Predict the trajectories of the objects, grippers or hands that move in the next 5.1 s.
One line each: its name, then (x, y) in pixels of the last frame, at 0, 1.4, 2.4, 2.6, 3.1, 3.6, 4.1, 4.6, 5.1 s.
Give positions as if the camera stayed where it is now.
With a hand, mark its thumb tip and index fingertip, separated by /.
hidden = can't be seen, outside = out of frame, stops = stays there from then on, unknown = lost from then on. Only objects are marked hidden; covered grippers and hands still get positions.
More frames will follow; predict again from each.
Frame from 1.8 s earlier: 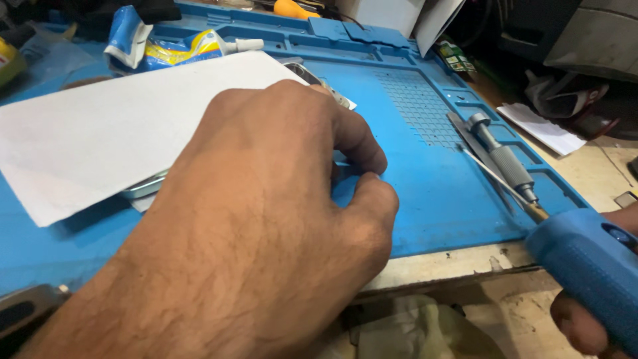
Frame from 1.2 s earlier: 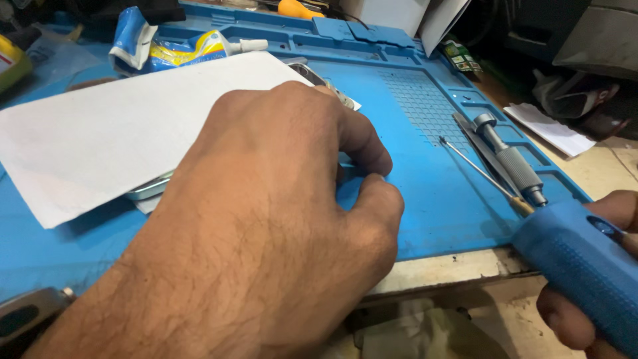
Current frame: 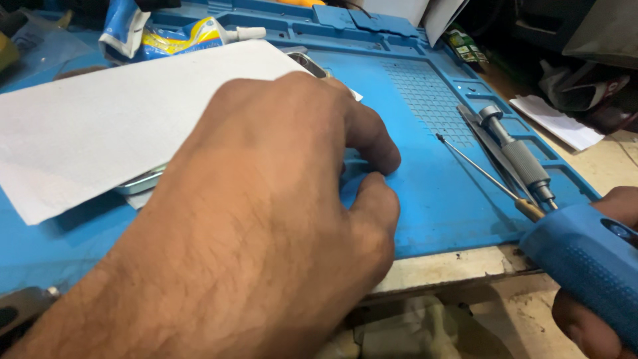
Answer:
blue electric glue remover tool: (601, 267) (575, 281) (547, 289) (561, 282) (563, 285) (566, 283) (568, 279) stops
left hand: (358, 196)/(362, 171) (397, 196)/(396, 164) (394, 191)/(394, 159) (389, 191)/(391, 161) (386, 195)/(390, 163) (393, 194)/(395, 163) stops
right hand: (554, 219)/(488, 237) (564, 226)/(493, 230) (540, 221)/(482, 252) (551, 225)/(495, 283) (533, 219)/(491, 290) (547, 217)/(500, 286) (553, 218)/(504, 283) (559, 220)/(508, 281) (563, 212)/(516, 274)

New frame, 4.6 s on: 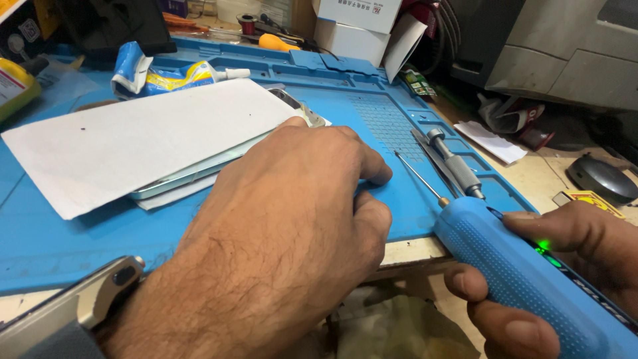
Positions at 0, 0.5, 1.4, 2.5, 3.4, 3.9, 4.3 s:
blue electric glue remover tool: (529, 280) (530, 279) (531, 271) (535, 263) (551, 252) (532, 252) (533, 258)
right hand: (514, 228)/(477, 288) (516, 221)/(484, 281) (503, 218)/(467, 275) (509, 214)/(481, 279) (527, 202)/(487, 268) (512, 197)/(481, 244) (525, 203)/(483, 217)

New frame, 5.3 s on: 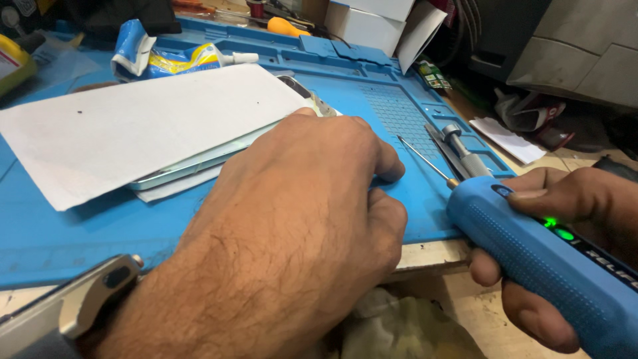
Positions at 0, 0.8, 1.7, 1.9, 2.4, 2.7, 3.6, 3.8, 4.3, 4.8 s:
blue electric glue remover tool: (540, 256) (537, 259) (533, 258) (541, 270) (526, 246) (526, 244) (526, 246) (527, 247) (527, 245) (534, 247)
right hand: (533, 204)/(480, 224) (525, 204)/(480, 233) (515, 200)/(473, 215) (530, 208)/(489, 206) (506, 189)/(487, 223) (509, 187)/(476, 204) (515, 193)/(484, 198) (511, 192)/(474, 205) (512, 195)/(482, 215) (519, 192)/(488, 205)

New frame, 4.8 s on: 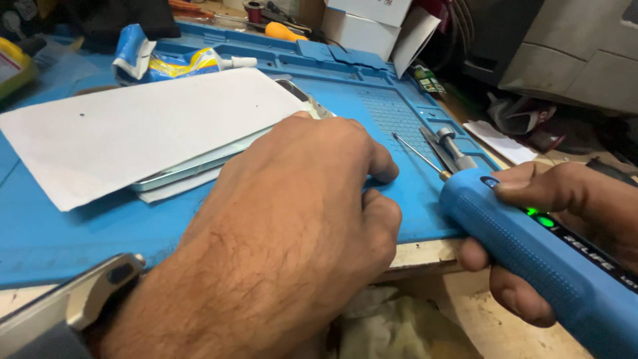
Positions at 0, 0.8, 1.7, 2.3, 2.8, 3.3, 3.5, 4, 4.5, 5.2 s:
blue electric glue remover tool: (527, 247) (526, 246) (528, 248) (528, 251) (527, 258) (523, 249) (524, 249) (525, 248) (535, 247) (529, 262)
left hand: (372, 204)/(369, 175) (370, 209)/(372, 182) (371, 208)/(370, 180) (377, 205)/(374, 174) (374, 202)/(374, 171) (380, 205)/(372, 171) (379, 208)/(372, 179) (377, 207)/(371, 182) (382, 196)/(379, 166) (373, 205)/(373, 175)
right hand: (512, 194)/(483, 207) (506, 190)/(467, 205) (518, 195)/(490, 207) (516, 197)/(489, 204) (507, 202)/(476, 209) (512, 194)/(478, 210) (511, 194)/(478, 211) (510, 195)/(474, 214) (515, 199)/(486, 217) (519, 204)/(475, 211)

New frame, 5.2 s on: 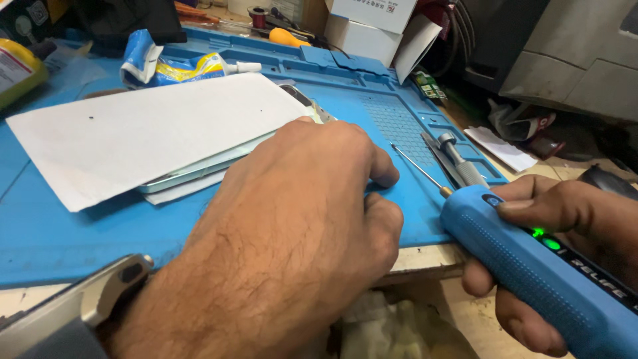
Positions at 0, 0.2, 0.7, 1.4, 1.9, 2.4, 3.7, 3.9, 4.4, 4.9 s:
blue electric glue remover tool: (530, 268) (532, 269) (538, 272) (557, 330) (593, 324) (610, 313) (419, 181) stops
silver precision screwdriver: (469, 173) (469, 173) (469, 173) (469, 173) (469, 173) (469, 173) (469, 173) (469, 173) (461, 157) (544, 115)
left hand: (374, 209)/(374, 179) (382, 207)/(375, 178) (376, 214)/(374, 188) (380, 146)/(383, 134) (394, 160)/(352, 179) (455, 138)/(384, 129) (347, 159)/(344, 162) (347, 161)/(344, 164) (346, 161)/(340, 163) (352, 155)/(345, 159)
right hand: (520, 210)/(476, 216) (519, 213)/(479, 214) (524, 213)/(491, 216) (570, 295)/(491, 250) (569, 276)/(548, 250) (575, 274)/(547, 256) (417, 120)/(454, 145) (465, 122)/(488, 118) (466, 152)/(481, 147) (544, 66)/(505, 84)

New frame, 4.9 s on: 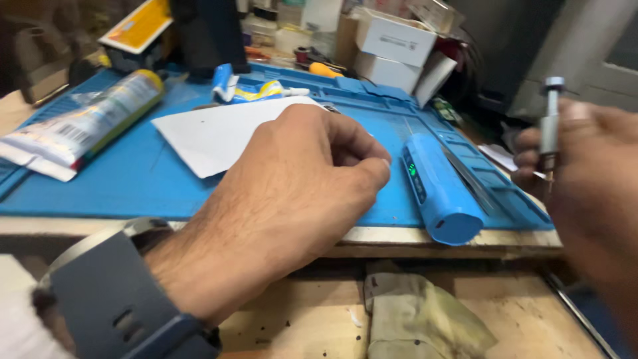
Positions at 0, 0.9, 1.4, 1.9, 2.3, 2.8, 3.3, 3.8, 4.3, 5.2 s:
silver precision screwdriver: (549, 133) (504, 115) hidden hidden (429, 136) hidden hidden hidden (429, 133) hidden
left hand: (378, 167)/(370, 172) (410, 81)/(421, 114) (435, 91)/(430, 125) (453, 113)/(439, 120) (419, 111)/(391, 147) (443, 99)/(422, 137) (433, 70)/(396, 149) (447, 73)/(415, 137) (412, 72)/(381, 173) (402, 69)/(391, 152)
right hand: (554, 94)/(518, 110) (539, 81)/(500, 106) (554, 85)/(495, 132) (518, 87)/(472, 124) (508, 93)/(464, 116) (509, 104)/(470, 112) (502, 99)/(466, 109) (500, 104)/(462, 115) (496, 112)/(470, 118) (514, 109)/(468, 128)

